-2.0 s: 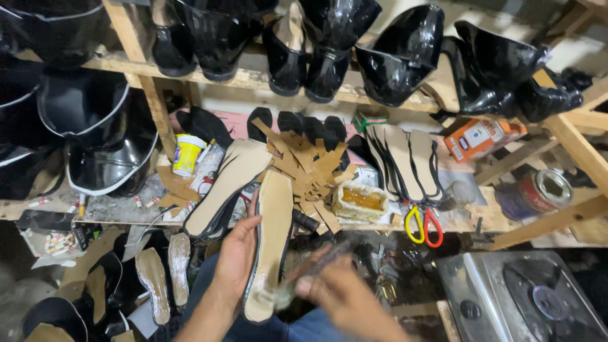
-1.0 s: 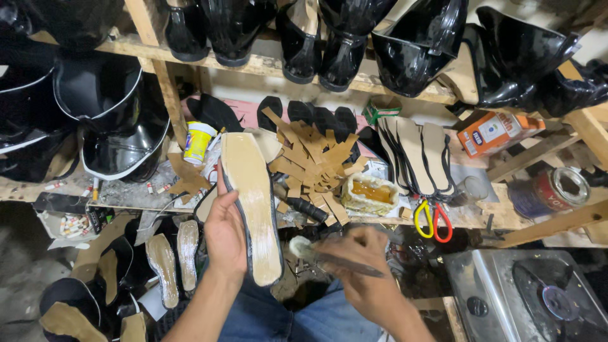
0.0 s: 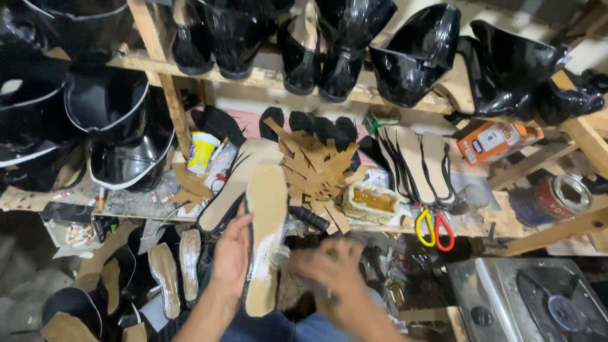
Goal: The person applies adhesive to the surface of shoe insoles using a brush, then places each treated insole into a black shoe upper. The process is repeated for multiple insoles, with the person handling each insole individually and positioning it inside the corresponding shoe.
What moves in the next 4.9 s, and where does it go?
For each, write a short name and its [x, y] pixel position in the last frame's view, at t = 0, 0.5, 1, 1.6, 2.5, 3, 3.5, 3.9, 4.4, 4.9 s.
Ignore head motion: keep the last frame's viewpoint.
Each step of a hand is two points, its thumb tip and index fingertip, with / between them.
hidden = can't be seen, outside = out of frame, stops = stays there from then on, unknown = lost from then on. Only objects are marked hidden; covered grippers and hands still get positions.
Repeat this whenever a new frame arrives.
glue brush: [304, 270] [304, 262] [340, 225] [359, 185] [291, 153] [397, 204] [403, 210] [421, 185] [398, 174] [434, 202]
tan insole with black edge: [265, 237] [252, 231] [292, 194] [310, 155] [246, 141] stops
tan insole with black edge: hidden hidden hidden hidden hidden hidden hidden [218, 194] [208, 186] [283, 249]
stack of tan insoles: [234, 185] [234, 185] [234, 185] [225, 161] [153, 240] [223, 197] [206, 193] [202, 194] [216, 198] [216, 198]
left hand: [248, 218]/[259, 195] [238, 225]/[226, 196] [260, 196]/[233, 165] [245, 211]/[230, 163] [196, 271]/[175, 233] [218, 234]/[240, 182] [182, 215]/[209, 169] [192, 220]/[198, 176] [205, 215]/[195, 200] [284, 241]/[291, 215]
right hand: [306, 281]/[291, 267] [278, 296]/[313, 248] [327, 255]/[342, 217] [335, 206]/[351, 181] [277, 167]/[291, 150] [381, 212]/[392, 195] [386, 216]/[398, 200] [406, 189]/[404, 184] [387, 182]/[393, 188] [409, 204]/[403, 217]

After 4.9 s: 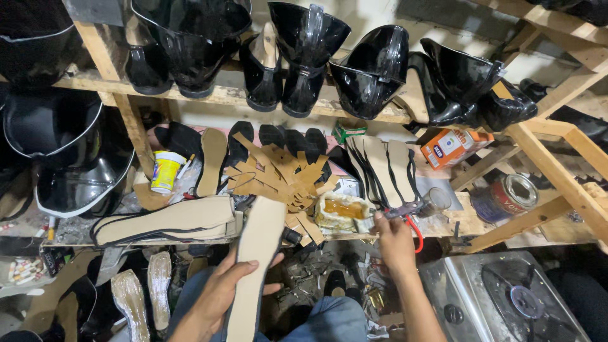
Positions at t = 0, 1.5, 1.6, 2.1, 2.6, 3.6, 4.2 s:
glue brush: [399, 211] [301, 257] [324, 229] [317, 225] [272, 275] [290, 275] [314, 223]
tan insole with black edge: [254, 271] [253, 282] [256, 283] [258, 282] [251, 274] [252, 262] [258, 293]
left hand: [253, 263]/[260, 234] [240, 257]/[270, 257] [243, 257]/[270, 252] [244, 258]/[268, 258] [231, 250]/[256, 242] [226, 251]/[241, 214] [243, 279]/[267, 241]
right hand: [376, 215]/[372, 227] [295, 273]/[289, 262] [312, 246]/[308, 233] [305, 233]/[304, 226] [271, 290]/[264, 283] [286, 288]/[284, 276] [305, 228]/[303, 220]

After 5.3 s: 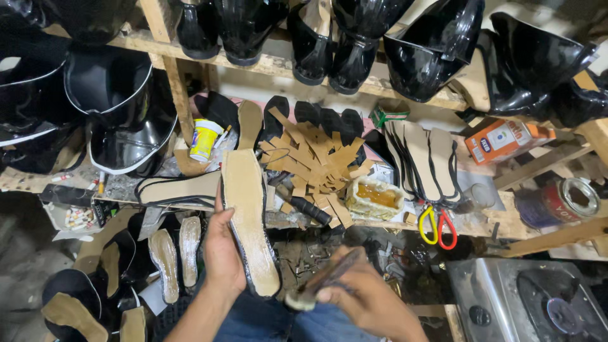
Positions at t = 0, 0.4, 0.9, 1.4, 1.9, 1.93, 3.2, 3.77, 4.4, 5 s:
glue brush: [323, 279] [341, 260] [359, 283] [410, 228] [394, 180] [397, 179] [363, 220] [360, 227] [348, 209] [303, 267]
tan insole with black edge: [249, 220] [277, 208] [289, 131] stops
tan insole with black edge: hidden hidden hidden [212, 187] [212, 208] [215, 219] [294, 270] [280, 260] [287, 259] [279, 245]
left hand: [229, 214]/[230, 182] [262, 199]/[258, 176] [279, 132]/[272, 115] [202, 202]/[204, 164] [219, 214]/[216, 182] [222, 220]/[222, 190] [297, 272]/[310, 227] [271, 234]/[298, 236] [278, 233]/[302, 230] [263, 220]/[286, 214]
right hand: [315, 295]/[308, 281] [332, 267]/[337, 246] [356, 279]/[362, 267] [393, 229]/[389, 232] [387, 193]/[389, 191] [391, 190]/[392, 191] [351, 224]/[346, 218] [341, 239]/[338, 226] [340, 217]/[337, 207] [300, 282]/[293, 271]

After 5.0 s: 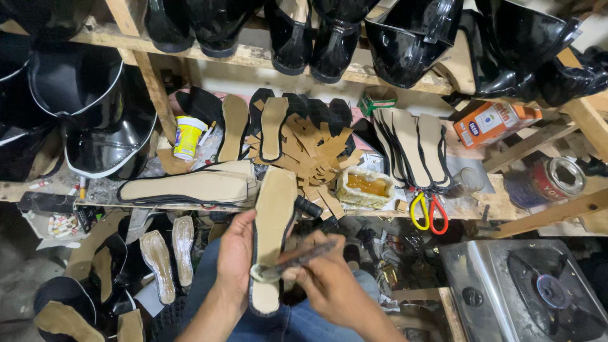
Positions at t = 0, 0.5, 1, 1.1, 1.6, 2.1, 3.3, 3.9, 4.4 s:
glue brush: [295, 260] [308, 244] [288, 293] [299, 298] [356, 215] [296, 250] [355, 286] [415, 184] [412, 165]
tan insole with black edge: [271, 239] [259, 215] [240, 204] [226, 201] [273, 245] [270, 248] [312, 133] stops
tan insole with black edge: hidden hidden hidden hidden hidden hidden hidden [203, 190] [201, 217]
left hand: [253, 216]/[276, 208] [230, 196]/[248, 174] [212, 184]/[224, 155] [201, 186]/[211, 155] [252, 228]/[274, 202] [245, 226]/[274, 218] [299, 134]/[299, 120] [195, 199]/[192, 166] [203, 200]/[206, 178]
right hand: [292, 275]/[284, 264] [314, 260]/[297, 238] [287, 308]/[279, 299] [295, 302]/[281, 294] [339, 218]/[340, 208] [302, 262]/[281, 244] [346, 293]/[342, 284] [392, 188]/[394, 181] [396, 169]/[397, 179]

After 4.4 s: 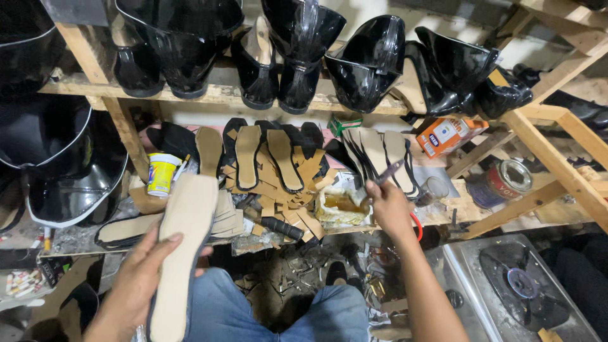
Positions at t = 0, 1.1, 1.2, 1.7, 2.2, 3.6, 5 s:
glue brush: [382, 180] [347, 221] [339, 217] [291, 290] [296, 266] [287, 302] [343, 204]
tan insole with black edge: [181, 255] [275, 271] [272, 275] [260, 271] [255, 270] [226, 238] [257, 274]
left hand: [182, 237]/[183, 213] [275, 282]/[284, 231] [275, 282]/[284, 233] [247, 244]/[279, 248] [236, 251]/[260, 239] [204, 222]/[214, 191] [240, 271]/[251, 231]
right hand: [367, 185]/[370, 194] [335, 221]/[327, 214] [329, 221]/[321, 212] [290, 296]/[282, 288] [292, 278]/[285, 269] [281, 298]/[270, 287] [323, 210]/[320, 195]

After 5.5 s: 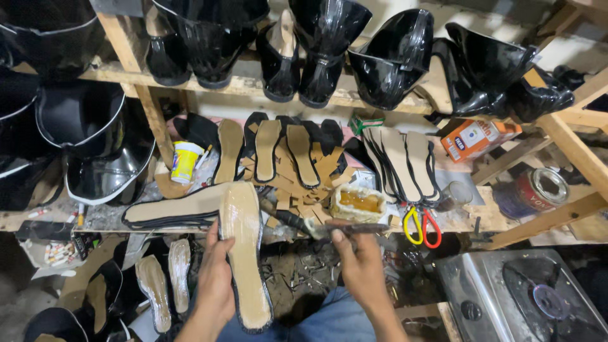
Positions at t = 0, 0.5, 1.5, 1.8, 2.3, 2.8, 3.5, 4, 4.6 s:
glue brush: [347, 229] [379, 269] [382, 258] [356, 187] [309, 162] [323, 155] [338, 150] [382, 185] [405, 193]
tan insole with black edge: [245, 255] [294, 207] [321, 148] [321, 148] [318, 141] [318, 138] [329, 141] [334, 148] [334, 148]
tan insole with black edge: hidden hidden [192, 204] [192, 204] [192, 204] [192, 204] [192, 204] [212, 200] [246, 258]
left hand: [229, 239]/[224, 214] [282, 191]/[278, 175] [216, 214]/[205, 185] [227, 219]/[223, 192] [182, 276]/[184, 256] [193, 275]/[195, 260] [197, 251]/[193, 230] [200, 214]/[198, 185] [249, 247]/[256, 230]
right hand: [339, 235]/[335, 225] [368, 271]/[363, 258] [376, 260]/[368, 248] [344, 191]/[341, 180] [288, 176]/[313, 146] [318, 163]/[341, 135] [331, 159]/[341, 137] [372, 191]/[380, 193] [392, 199]/[393, 203]

